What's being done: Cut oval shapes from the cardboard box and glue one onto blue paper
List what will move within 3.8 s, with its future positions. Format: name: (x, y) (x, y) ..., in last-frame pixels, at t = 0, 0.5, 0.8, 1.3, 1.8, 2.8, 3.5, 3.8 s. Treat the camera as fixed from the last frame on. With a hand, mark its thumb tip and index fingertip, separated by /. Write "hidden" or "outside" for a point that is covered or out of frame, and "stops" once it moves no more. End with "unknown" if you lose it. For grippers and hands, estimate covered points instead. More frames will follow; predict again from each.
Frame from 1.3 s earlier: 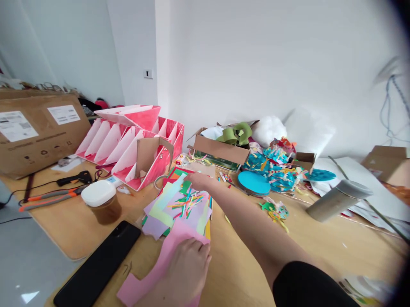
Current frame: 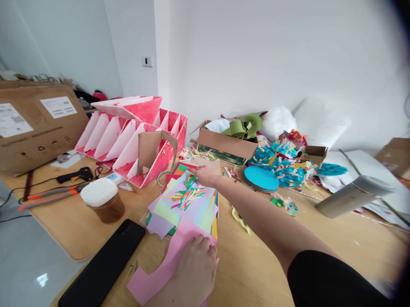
pink paper sheet with cut edge: (174, 254) (174, 254) (174, 254) (174, 254) (174, 254) (174, 254) (174, 254) (177, 246)
green and lilac paper scraps: (191, 181) (193, 182) (193, 181) (192, 181) (194, 180) (190, 180) (209, 165) (232, 178)
right hand: (197, 182)/(188, 172) (201, 185)/(200, 181) (205, 182)/(197, 181) (199, 184)/(196, 181) (202, 181)/(202, 178) (193, 183)/(193, 178) (209, 167)/(210, 165) (229, 173)/(229, 174)

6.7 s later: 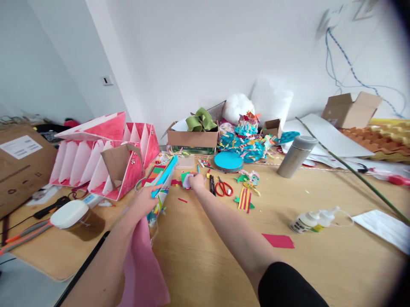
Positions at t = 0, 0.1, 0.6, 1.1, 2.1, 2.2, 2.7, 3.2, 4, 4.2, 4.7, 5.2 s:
pink paper sheet with cut edge: (141, 264) (142, 264) (144, 266) (130, 269) (130, 257) stops
stack of colored paper: (160, 188) (160, 188) (163, 188) (160, 199) (156, 202) stops
large paper fish cutout: hidden hidden hidden (169, 182) (168, 180) (168, 180) (165, 170) (180, 193) (215, 247) stops
black pens: (212, 185) (212, 185) (212, 185) (212, 185) (212, 185) (212, 185) (212, 185) (212, 185) (210, 182) (210, 180) (216, 173) (214, 182)
light blue craft knife: (199, 176) (199, 176) (199, 176) (199, 176) (199, 176) (199, 176) (199, 176) (199, 176) (199, 176) (199, 176) (206, 166) (207, 167)
left hand: (154, 200)/(161, 187) (153, 200)/(160, 186) (156, 200)/(163, 186) (188, 232)/(186, 212) (166, 225)/(167, 226) (166, 226)/(167, 226) (164, 218)/(164, 213) (164, 214)/(163, 202) (168, 217)/(171, 207) (169, 218)/(171, 207) (171, 219)/(172, 210) (172, 221)/(171, 210)

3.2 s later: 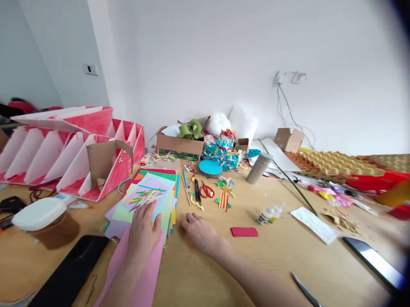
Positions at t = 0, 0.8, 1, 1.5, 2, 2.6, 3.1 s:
large paper fish cutout: (172, 193) (202, 240) stops
white glue bottle with dark label: (265, 217) (265, 217) (265, 217) (265, 217) (265, 217) (254, 200) (248, 180)
black pens: (197, 191) (197, 185) (197, 183) (201, 177) (202, 184) stops
light blue craft knife: (186, 179) (186, 179) (186, 179) (194, 171) stops
left hand: (158, 212)/(155, 201) (161, 215)/(162, 206) (162, 216)/(162, 206) (164, 217)/(164, 209) (166, 218)/(164, 209) (167, 221)/(165, 213) (162, 222)/(163, 213)
right hand: (191, 229)/(184, 229) (186, 204)/(190, 189) (185, 194)/(184, 187) (187, 182)/(192, 176) (229, 200)/(231, 188) (252, 198)/(254, 195) (235, 191)/(235, 180)

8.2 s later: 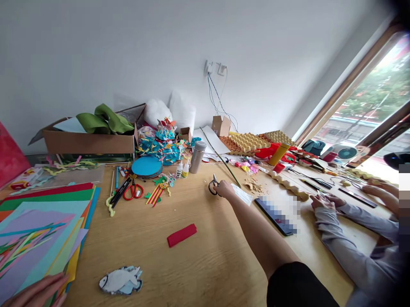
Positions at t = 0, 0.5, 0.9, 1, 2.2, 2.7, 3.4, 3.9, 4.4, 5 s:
red-handled scissors: (133, 191) (133, 191) (133, 191) (133, 191) (133, 191) (133, 192) (133, 194) (206, 240) (213, 243) (213, 243)
black-handled scissors: (214, 185) (278, 253) (315, 270) (329, 287) stops
right hand: (212, 189)/(215, 188) (278, 256)/(287, 265) (315, 269)/(318, 279) (270, 249)/(267, 252) (168, 213)/(169, 206) (119, 193)/(123, 187) (128, 199)/(134, 196) (202, 238)/(211, 245) (106, 296)/(92, 292) (20, 265)/(11, 244)

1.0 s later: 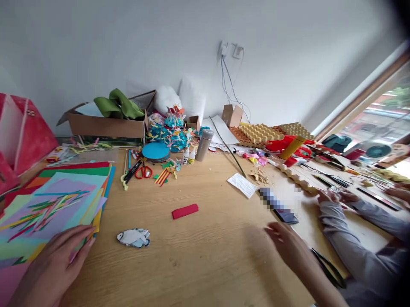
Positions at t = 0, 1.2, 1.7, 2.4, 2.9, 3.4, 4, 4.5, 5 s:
bunch of colorful paper strips: (44, 213) (44, 213) (44, 213) (44, 213) (44, 213) (44, 213) (44, 213) (44, 216) (53, 215)
red-handled scissors: (143, 171) (143, 171) (143, 172) (144, 174) (207, 218) (214, 221) stops
left hand: (90, 240)/(94, 230) (82, 239)/(90, 229) (85, 240)/(89, 229) (88, 239)/(97, 230) (57, 241)/(70, 229) (54, 248)/(69, 240) (78, 249)/(91, 241) (76, 252)/(88, 246) (77, 251)/(89, 246)
right hand: (267, 231)/(265, 234) (174, 191)/(176, 187) (132, 171)/(136, 167) (140, 177)/(145, 175) (204, 216)/(212, 222) (124, 245)/(114, 241) (63, 215)/(55, 200) (53, 219)/(47, 204) (52, 221)/(54, 212)

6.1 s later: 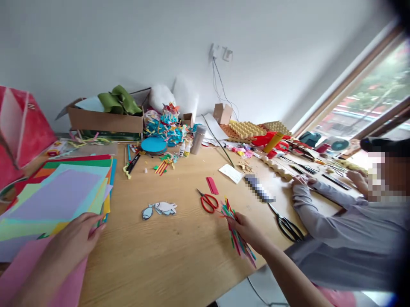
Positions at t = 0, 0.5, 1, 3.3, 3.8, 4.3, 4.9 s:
bunch of colorful paper strips: (236, 232) (231, 235) (234, 241) hidden hidden hidden hidden
black pens: (133, 163) (133, 163) (133, 163) (117, 160) (110, 143) (95, 145) (95, 145)
left hand: (102, 222)/(104, 221) (101, 222)/(104, 222) (102, 221)/(104, 221) (100, 224)/(109, 220) (99, 225)/(112, 218) (99, 228)/(112, 219) (97, 219)/(106, 212)
right hand: (225, 218)/(229, 226) (229, 222)/(229, 216) (223, 210)/(222, 209) (130, 162)/(134, 159) (120, 161)/(124, 156) (119, 178)/(122, 175) unknown

